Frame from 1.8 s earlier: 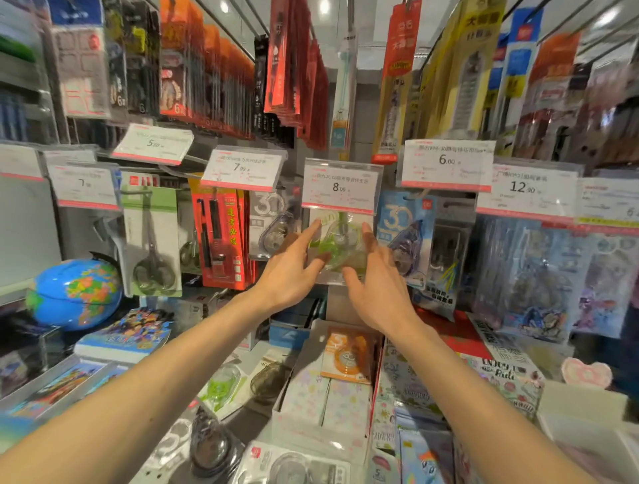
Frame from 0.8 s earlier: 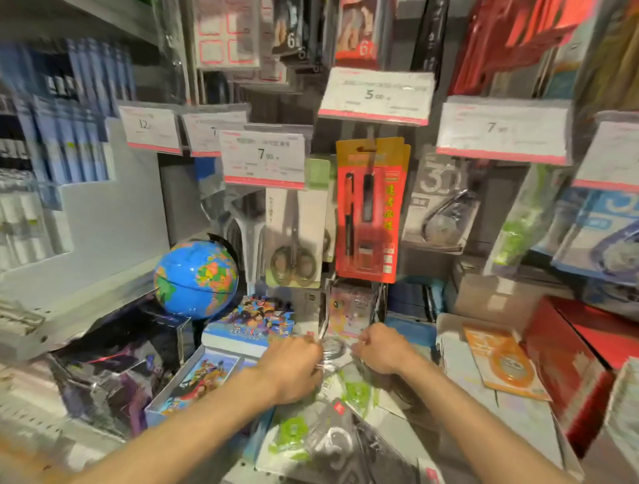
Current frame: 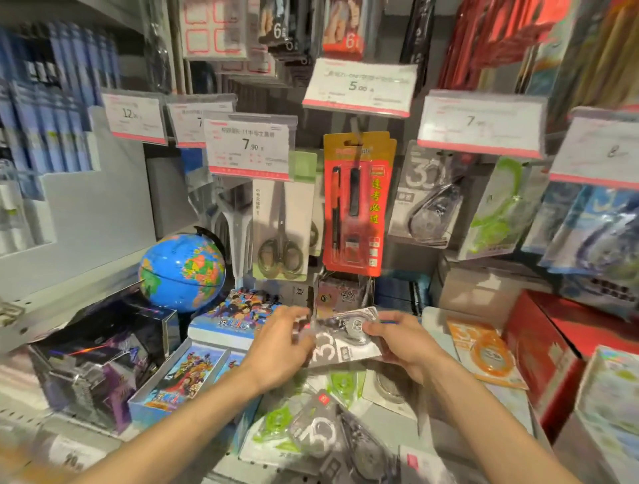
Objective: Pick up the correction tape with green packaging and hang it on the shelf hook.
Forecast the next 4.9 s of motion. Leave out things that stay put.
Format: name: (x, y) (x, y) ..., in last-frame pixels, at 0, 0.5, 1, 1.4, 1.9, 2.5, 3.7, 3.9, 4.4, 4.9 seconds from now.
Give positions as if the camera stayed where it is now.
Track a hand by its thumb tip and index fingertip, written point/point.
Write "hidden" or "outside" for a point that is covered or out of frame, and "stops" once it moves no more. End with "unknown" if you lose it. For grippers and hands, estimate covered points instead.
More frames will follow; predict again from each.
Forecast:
grey '30' correction tape pack: (342, 337) (380, 331) (457, 272) (473, 205) (450, 209) (436, 203) (434, 198) stops
green correction tape pack: (341, 384) (341, 384) (341, 384) (341, 384) (341, 384) (341, 384) (327, 369) (332, 364) (315, 334) (378, 356)
left hand: (317, 329)/(311, 307) (348, 313)/(353, 301) (418, 223)/(410, 181) (437, 177)/(437, 97) (431, 197)/(419, 142) (407, 225)/(415, 168) (296, 374)/(306, 339) (300, 358)/(306, 326) (297, 326)/(300, 320) (353, 341)/(357, 329)
right hand: (361, 327)/(368, 321) (410, 348)/(418, 321) (485, 287)/(486, 264) (503, 218)/(511, 200) (465, 217)/(472, 200) (448, 230)/(476, 178) (323, 381)/(338, 347) (334, 371)/(342, 343) (312, 330)/(328, 302) (390, 339)/(400, 315)

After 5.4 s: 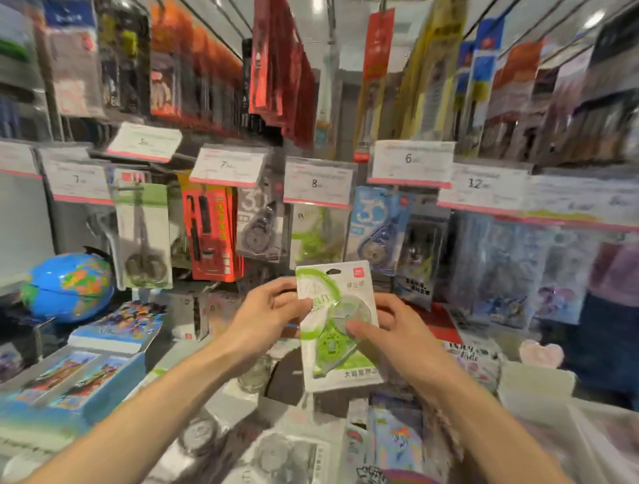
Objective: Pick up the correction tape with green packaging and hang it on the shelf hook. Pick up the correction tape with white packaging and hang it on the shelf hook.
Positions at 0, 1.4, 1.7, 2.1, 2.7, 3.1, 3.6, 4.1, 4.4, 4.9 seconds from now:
green correction tape pack: (337, 325) (323, 237) (319, 240) (319, 238) (321, 235) (309, 225) stops
grey '30' correction tape pack: (195, 436) (195, 436) (195, 436) (195, 436) (195, 436) (195, 436) (195, 436) (185, 421) (190, 351) (238, 282)
left hand: (310, 303)/(317, 291) (297, 221)/(291, 170) (301, 242)/(295, 202) (301, 251)/(300, 207) (309, 266)/(300, 227) (262, 301)/(263, 268) (158, 399)/(164, 383) (154, 400)/(168, 377) (161, 328)/(170, 309) (209, 232)/(212, 216)
right hand: (345, 325)/(355, 305) (331, 231)/(347, 204) (328, 236)/(342, 211) (326, 258)/(346, 209) (322, 266)/(349, 218) (293, 303)/(320, 264) (189, 411)/(209, 390) (173, 439)/(204, 402) (175, 369)/(206, 333) (249, 286)/(261, 271)

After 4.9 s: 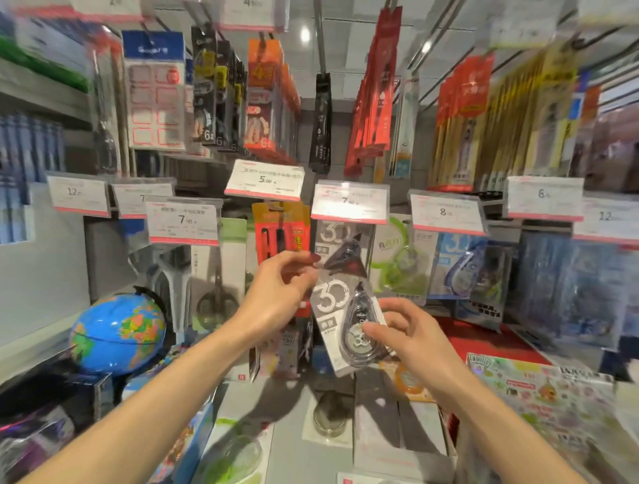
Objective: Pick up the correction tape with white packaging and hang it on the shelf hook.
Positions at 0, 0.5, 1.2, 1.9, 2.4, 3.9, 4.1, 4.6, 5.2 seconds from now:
grey '30' correction tape pack: (347, 321) (366, 257) (348, 261) (344, 252) stops
green correction tape pack: (236, 454) (236, 454) (236, 454) (236, 454) (236, 454) (327, 390) (410, 378) (628, 345) (565, 298)
left hand: (316, 270)/(316, 253) (329, 235)/(321, 197) (324, 267)/(323, 228) (323, 278)/(323, 233) (309, 330)/(307, 297) (294, 374)/(292, 361) (342, 354)/(338, 342) (473, 317)/(461, 307) (443, 247)/(439, 206)
right hand: (365, 326)/(369, 308) (383, 270)/(397, 259) (356, 267)/(375, 251) (358, 280)/(370, 235) (356, 329)/(363, 296) (358, 374)/(342, 354) (401, 340)/(393, 329) (526, 327)/(528, 291) (498, 286)/(505, 249)

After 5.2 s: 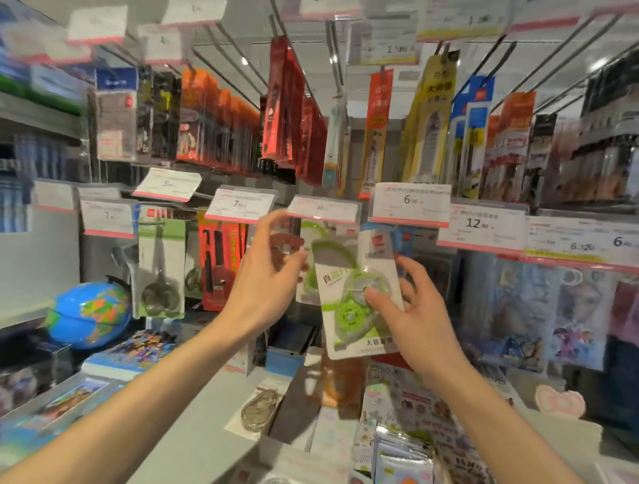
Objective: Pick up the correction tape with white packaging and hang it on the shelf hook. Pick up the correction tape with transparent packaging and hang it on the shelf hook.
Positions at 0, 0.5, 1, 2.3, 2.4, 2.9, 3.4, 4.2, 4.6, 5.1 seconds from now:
green correction tape pack: (359, 294) (323, 277) (323, 277) (325, 262) stops
white correction tape pack: outside outside outside outside outside outside (248, 434) (192, 340) (180, 343) (251, 314)
left hand: (305, 247)/(297, 208) (297, 251)/(295, 199) (306, 284)/(303, 244) (235, 461)/(233, 450) (234, 477)/(220, 479) outside/(241, 469) (216, 398)/(224, 405) (172, 293)/(177, 302) (155, 294)/(157, 302) (205, 247)/(219, 234)
right hand: (369, 290)/(386, 255) (335, 261)/(359, 233) (330, 270)/(361, 238) (270, 449)/(280, 430) outside/(279, 465) outside (234, 433)/(264, 395) (183, 341)/(200, 324) (161, 341)/(183, 325) (232, 313)/(248, 295)

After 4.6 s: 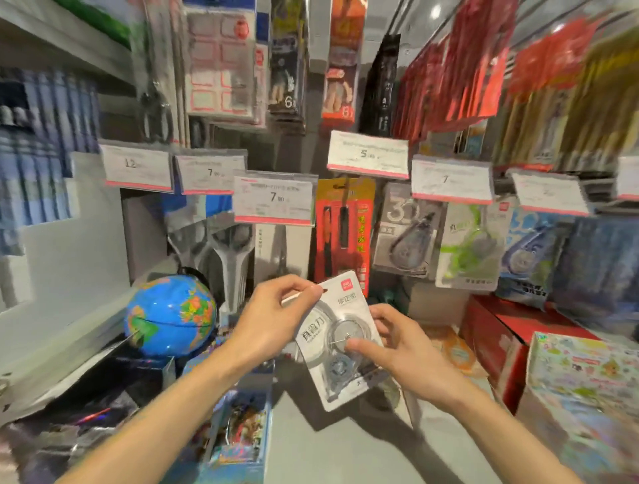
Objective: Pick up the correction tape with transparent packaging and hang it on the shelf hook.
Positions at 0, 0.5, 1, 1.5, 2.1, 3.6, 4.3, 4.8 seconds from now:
white correction tape pack: (339, 339) (472, 305) (468, 261) (456, 246) (429, 252) (415, 238) stops
beige pack of transparent correction tape: (384, 399) (384, 399) (384, 399) (384, 399) (384, 399) (375, 386) (359, 385) (352, 379)
left hand: (317, 289)/(322, 298) (438, 233)/(431, 216) (433, 228)/(437, 163) (436, 234)/(422, 165) (417, 248)/(400, 205) (349, 386)/(360, 370) (344, 377)/(351, 376) (333, 367)/(340, 360)
right hand: (347, 342)/(353, 320) (462, 305)/(465, 284) (467, 260)/(472, 243) (452, 238)/(458, 225) (434, 237)/(443, 223) (383, 380)/(381, 363) (368, 382)/(367, 367) (353, 379)/(363, 359)

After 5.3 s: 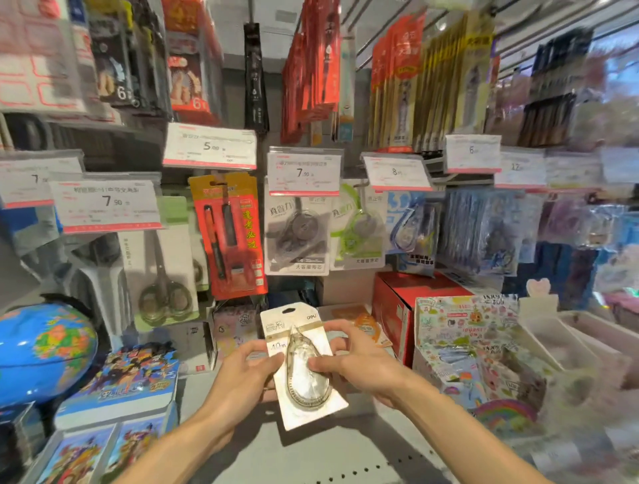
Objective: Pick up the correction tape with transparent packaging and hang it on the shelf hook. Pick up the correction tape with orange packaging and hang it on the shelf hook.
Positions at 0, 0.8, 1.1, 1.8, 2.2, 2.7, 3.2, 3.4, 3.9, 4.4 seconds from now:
beige pack of transparent correction tape: (304, 366) (452, 281) (439, 262) (391, 234) (376, 240) (369, 238) (365, 237) (363, 238) (361, 232) (361, 232)
left hand: (285, 356)/(286, 350) (417, 275)/(409, 272) (394, 217)/(387, 184) (379, 202)/(379, 160) (368, 241)/(361, 208) (371, 242)/(355, 206) (372, 247)/(357, 210) (369, 263)/(355, 226) (331, 332)/(333, 321) (324, 325)/(327, 330)
right hand: (309, 367)/(315, 331) (454, 290)/(450, 249) (440, 259)/(439, 219) (401, 232)/(404, 197) (386, 237)/(392, 201) (388, 246)/(385, 228) (393, 250)/(385, 227) (395, 266)/(387, 237) (373, 318)/(369, 317) (357, 333)/(365, 326)

